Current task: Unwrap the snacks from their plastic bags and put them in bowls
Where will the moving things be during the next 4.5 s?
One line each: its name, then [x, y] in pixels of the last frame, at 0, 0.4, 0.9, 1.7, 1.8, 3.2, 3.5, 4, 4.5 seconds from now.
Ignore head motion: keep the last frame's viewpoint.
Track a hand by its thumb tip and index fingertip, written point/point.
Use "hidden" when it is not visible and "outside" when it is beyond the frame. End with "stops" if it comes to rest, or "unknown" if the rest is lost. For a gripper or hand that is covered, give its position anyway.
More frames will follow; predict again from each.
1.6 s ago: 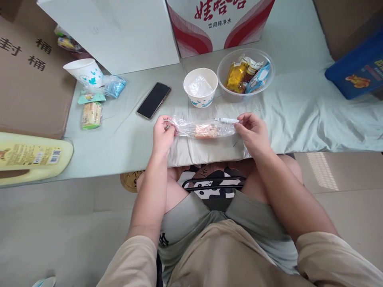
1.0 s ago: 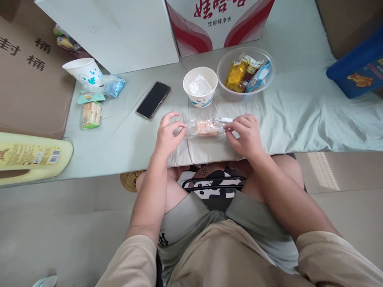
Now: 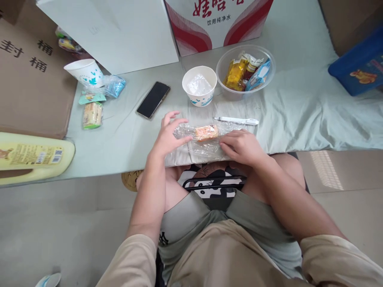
orange snack packet: [206, 132] [206, 132] [207, 141] hidden hidden [248, 77] stops
clear plastic wrap: [202, 142] [203, 140] [201, 141] [205, 138] [205, 137] [198, 139] [195, 142] [194, 149] [196, 147]
left hand: [188, 135]/[185, 123] [180, 126]/[180, 130] [187, 120]/[184, 129] [178, 112]/[178, 121] [178, 112]/[178, 121] [176, 112]/[177, 120] [175, 125]/[173, 116] [193, 139]/[191, 132] [200, 125]/[199, 128]
right hand: [222, 143]/[223, 149] [229, 132]/[226, 133] [215, 142]/[203, 131] unknown

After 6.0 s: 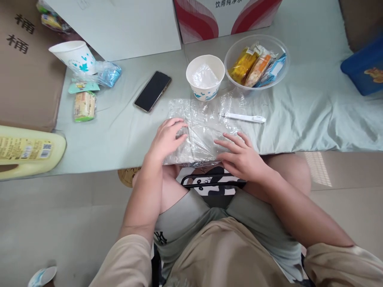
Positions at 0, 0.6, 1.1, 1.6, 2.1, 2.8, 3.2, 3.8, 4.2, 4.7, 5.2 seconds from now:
clear plastic wrap: [202, 132] [211, 131] [210, 127] [205, 127] [205, 127] [205, 131] [204, 136] [208, 140] [199, 153] [199, 130] [204, 131]
left hand: [185, 134]/[189, 127] [186, 137]/[187, 138] [182, 147]/[180, 146] [163, 108]/[164, 118] [167, 111]/[168, 116] [180, 118]/[176, 105] [180, 120]/[178, 109] [174, 116]/[174, 110] [190, 124]/[189, 119] [163, 96]/[176, 98] [189, 115]/[186, 119]
right hand: [224, 160]/[217, 158] [251, 163]/[235, 130] [246, 127]/[237, 137] [246, 122]/[241, 132] [246, 125]/[246, 120] [235, 138]/[239, 113] [235, 145]/[236, 121] [242, 139]/[242, 123] [205, 154]/[203, 127] [212, 139]/[219, 141] [215, 136]/[219, 135]

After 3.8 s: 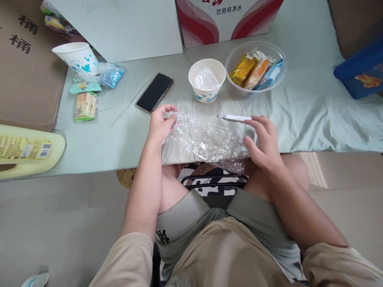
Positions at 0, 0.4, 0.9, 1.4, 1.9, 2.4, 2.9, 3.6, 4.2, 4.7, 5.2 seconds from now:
clear plastic wrap: [209, 140] [201, 153] [202, 130] [206, 131] [204, 132] [209, 130] [209, 129] [212, 127] [212, 138] [215, 127] [211, 121]
left hand: [176, 117]/[176, 111] [192, 124]/[191, 119] [167, 97]/[179, 99] [192, 116]/[188, 119] [189, 110]/[189, 118] [202, 126]/[200, 130] [201, 129]/[199, 120] [196, 132]/[198, 129] [200, 132]/[202, 125] [202, 128]/[201, 114] [201, 125]/[201, 119]
right hand: [242, 139]/[242, 124] [206, 154]/[204, 127] [214, 139]/[220, 141] [217, 136]/[220, 136] [216, 134]/[220, 134] [217, 128]/[223, 131] [219, 129]/[219, 124] [224, 132]/[219, 130] [228, 124]/[228, 111] [223, 124]/[233, 104] [220, 126]/[220, 126]

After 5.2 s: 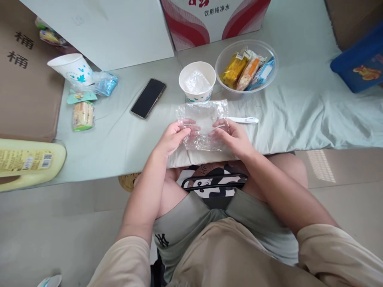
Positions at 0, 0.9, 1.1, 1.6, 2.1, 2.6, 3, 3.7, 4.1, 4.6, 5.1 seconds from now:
clear plastic wrap: [203, 125] [204, 132] [202, 129] [204, 123] [206, 131] [205, 122] [201, 118] [204, 123] [206, 123] [210, 124] [210, 132]
left hand: [193, 130]/[194, 123] [194, 136]/[191, 132] [192, 132]/[185, 117] [206, 140]/[203, 121] [202, 133]/[204, 137] [199, 132]/[200, 125] [190, 127]/[186, 122] [202, 137]/[203, 134] [204, 136]/[203, 140] [201, 134]/[195, 119] [203, 133]/[202, 132]
right hand: [211, 130]/[212, 129] [214, 129]/[223, 128] [214, 132]/[220, 123] [207, 141]/[215, 140] [212, 133]/[214, 128] [212, 139]/[211, 133] [207, 145]/[207, 121] [208, 137]/[203, 135] [208, 132]/[213, 139] [209, 133]/[222, 120] [206, 137]/[215, 117]

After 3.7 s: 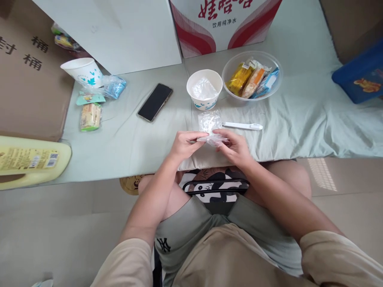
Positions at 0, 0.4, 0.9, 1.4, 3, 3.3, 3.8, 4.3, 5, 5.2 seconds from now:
clear plastic wrap: [210, 128] [212, 128] [216, 129] [216, 137] [203, 92] stops
green-edged cracker packets: [90, 117] [90, 117] [90, 117] [90, 117] [90, 117] [100, 124] [190, 105] [206, 135] [198, 120] [198, 121]
clear plastic wrap: [91, 118] [91, 118] [91, 118] [91, 118] [91, 118] [99, 123] [191, 105] [207, 136] [198, 121] [199, 122]
white utility knife: [242, 126] [242, 126] [242, 126] [242, 126] [242, 126] [242, 126] [242, 126] [242, 126] [215, 124] [212, 125]
left hand: [208, 141]/[209, 139] [211, 141]/[209, 144] [208, 138]/[202, 124] [209, 137]/[208, 137] unknown
right hand: [214, 141]/[209, 139] [215, 137]/[218, 144] [216, 137]/[227, 125] [211, 141]/[220, 122] [102, 140]/[88, 137] [111, 142]/[101, 143] [179, 105]/[183, 84] [223, 132]/[223, 121] [216, 132]/[211, 135] [214, 134]/[209, 138]

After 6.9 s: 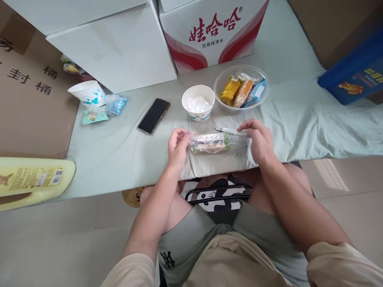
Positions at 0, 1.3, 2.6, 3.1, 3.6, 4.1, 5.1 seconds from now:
green-edged cracker packets: [209, 143] [208, 135] [254, 101] [224, 81] [225, 88] [231, 64] [228, 85]
clear plastic wrap: [217, 143] [201, 152] [174, 142] stops
left hand: [188, 135]/[187, 134] [188, 138]/[187, 143] [138, 124]/[145, 132] [143, 124]/[147, 131] [145, 125]/[146, 130] [144, 127]/[143, 131] [143, 123]/[146, 133]
right hand: [245, 131]/[239, 131] [212, 144]/[215, 130] [237, 122]/[237, 107] [213, 74]/[223, 69] [223, 81]/[219, 84] [233, 72]/[233, 74] [230, 95]/[230, 84]

